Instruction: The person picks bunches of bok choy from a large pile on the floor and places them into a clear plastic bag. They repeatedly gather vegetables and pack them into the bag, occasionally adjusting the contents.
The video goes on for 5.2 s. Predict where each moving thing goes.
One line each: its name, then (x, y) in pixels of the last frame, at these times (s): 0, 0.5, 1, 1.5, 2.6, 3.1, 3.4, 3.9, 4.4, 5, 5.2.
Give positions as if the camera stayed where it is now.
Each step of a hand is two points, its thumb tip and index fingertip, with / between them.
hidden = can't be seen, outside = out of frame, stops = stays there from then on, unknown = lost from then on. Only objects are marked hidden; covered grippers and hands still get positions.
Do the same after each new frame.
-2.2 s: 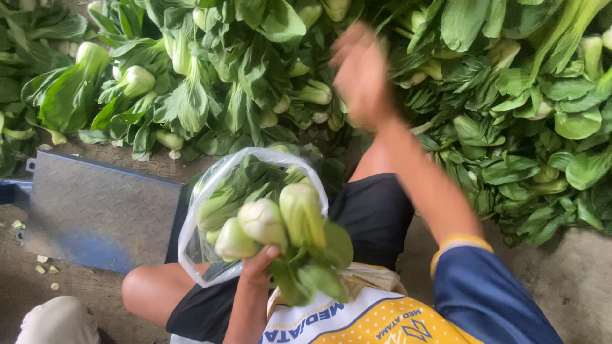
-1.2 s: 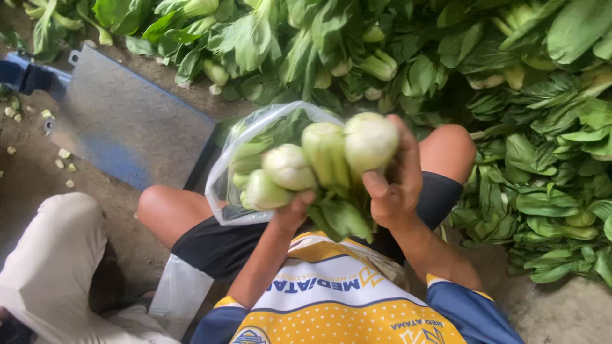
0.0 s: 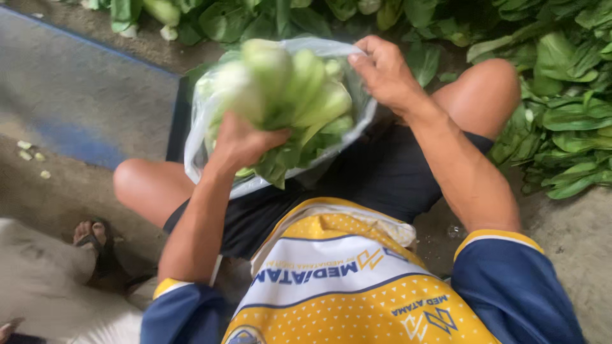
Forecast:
clear plastic bag: (279, 117) (287, 106) (285, 108) (283, 104) (279, 100) (273, 109) (277, 105) (275, 101) (261, 96) (225, 97) (209, 105)
bunch of bok choy: (277, 97) (317, 107) (319, 108) (304, 114) (313, 110) (308, 107) (308, 107) (308, 107) hidden hidden hidden
left hand: (288, 140)/(280, 111) (312, 138)/(307, 112) (325, 97)/(304, 62) (311, 76)/(296, 62) (323, 93)/(315, 72) (341, 114)/(330, 81) (347, 120)/(343, 97) (210, 117)/(183, 109) (176, 103)/(172, 91) (159, 99)/(161, 85) (144, 101)/(145, 85)
right hand: (346, 61)/(348, 54) (345, 62)/(343, 61) (329, 46)/(327, 55) (326, 43)/(326, 49) (324, 43)/(323, 45) (339, 93)/(352, 72) (355, 125)/(359, 126) (357, 98)/(363, 94) (276, 91)/(273, 65) (211, 121)/(192, 90) (212, 124)/(189, 85)

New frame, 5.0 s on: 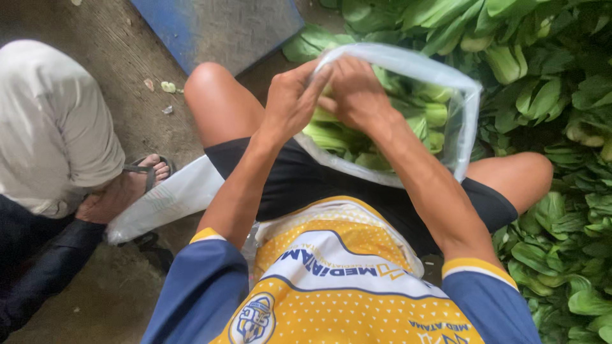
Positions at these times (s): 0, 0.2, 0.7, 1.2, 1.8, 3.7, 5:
clear plastic bag: (390, 115) (380, 113) (380, 116) (391, 117) (399, 143) (411, 137) (411, 137)
bunch of bok choy: hidden hidden hidden hidden hidden (561, 183) (456, 150)
left hand: (326, 71)/(328, 59) (319, 65)/(321, 51) (323, 71)/(328, 60) (330, 76)/(332, 60) (312, 116)/(310, 102) (576, 211)/(590, 134) (447, 179)/(443, 108)
right hand: (320, 105)/(329, 73) (322, 109)/(335, 71) (319, 115)/(319, 78) (320, 95)/(328, 73) (471, 139)/(477, 135) outside outside

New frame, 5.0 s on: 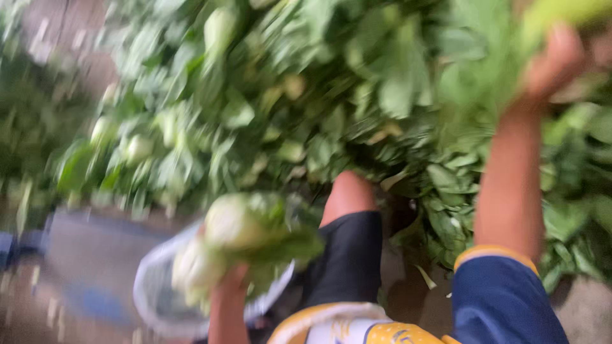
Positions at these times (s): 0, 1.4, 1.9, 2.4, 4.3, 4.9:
clear plastic bag: (206, 282) (206, 282) (206, 282) (206, 282) (219, 230) (207, 234)
bunch of bok choy: (239, 244) (237, 268) (231, 223) (222, 235) (221, 231) (202, 249)
left hand: (238, 270)/(209, 232) (221, 312)/(198, 281) (237, 255)/(233, 227) (253, 271)/(254, 251) (160, 200)/(159, 205) (154, 213)/(149, 209)

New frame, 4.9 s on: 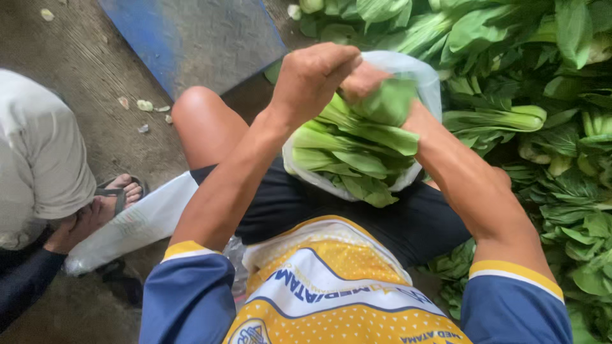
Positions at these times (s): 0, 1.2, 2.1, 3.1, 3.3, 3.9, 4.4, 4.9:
clear plastic bag: (361, 126) (355, 137) (363, 148) (366, 150) (355, 137) (362, 138) (375, 152) (377, 156)
bunch of bok choy: (352, 139) (338, 138) (338, 138) (351, 155) (351, 155) (351, 155) hidden hidden
single bok choy head: hidden hidden hidden (532, 126) (484, 117) (347, 102) (377, 118) (385, 125)
left hand: (344, 55)/(348, 46) (284, 159)/(282, 140) (311, 82)/(311, 76) (319, 81)/(312, 61) (322, 58)/(322, 52) (322, 71)/(321, 45) (317, 190)/(361, 120) (342, 215)/(386, 156)
right hand: (336, 90)/(331, 65) (302, 179)/(294, 160) (301, 148)/(310, 118) (513, 103)/(572, 106) (436, 112)/(486, 88) (343, 109)/(349, 74) (440, 159)/(453, 151) (420, 199)/(427, 202)

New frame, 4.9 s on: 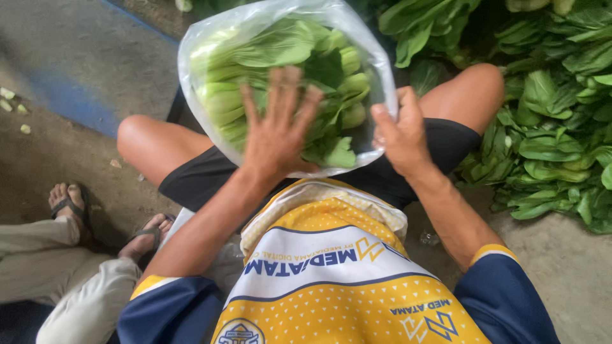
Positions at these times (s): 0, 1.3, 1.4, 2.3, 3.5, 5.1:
clear plastic bag: (287, 88) (293, 111) stops
bunch of bok choy: hidden (423, 0) (436, 2) (401, 134) (374, 148) (355, 140)
small bok choy piece: hidden hidden hidden hidden (431, 128) (430, 170)
left hand: (312, 162)/(313, 80) (317, 137)/(299, 80) (340, 131)/(334, 79) (419, 161)/(422, 112) (391, 176)/(392, 141) (359, 165)/(359, 125)
right hand: (379, 107)/(391, 105) (462, 4)/outside (458, 29)/outside unknown

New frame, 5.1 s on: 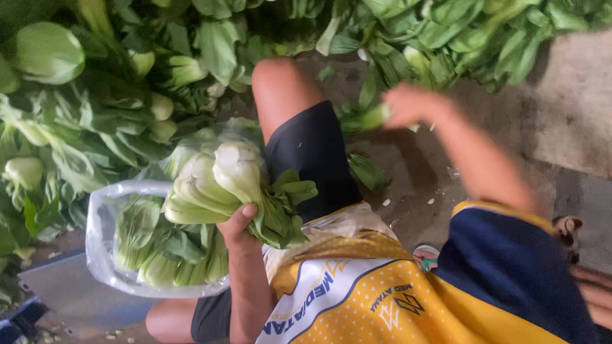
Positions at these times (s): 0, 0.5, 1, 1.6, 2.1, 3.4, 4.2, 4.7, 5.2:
clear plastic bag: (163, 239) (163, 239) (163, 239) (163, 239) (163, 239) (170, 192) (172, 203) (161, 212) (153, 208)
bunch of bok choy: (234, 191) (225, 208) (228, 192) (238, 156) (158, 254) (197, 171) (224, 180) (237, 178) (217, 189)
left hand: (249, 207)/(234, 175) (240, 221)/(223, 189) (251, 210)/(227, 174) (262, 170)/(236, 144) (212, 256)/(185, 236) (185, 147)/(131, 154) (206, 152)/(196, 155) (205, 149)/(200, 137) (183, 147)/(183, 148)
right hand: (384, 125)/(379, 101) outside outside (277, 153)/(279, 67) (201, 210)/(166, 162) (162, 133)/(171, 128) (158, 136)/(166, 136) (153, 144)/(162, 144) (143, 136)/(156, 132)

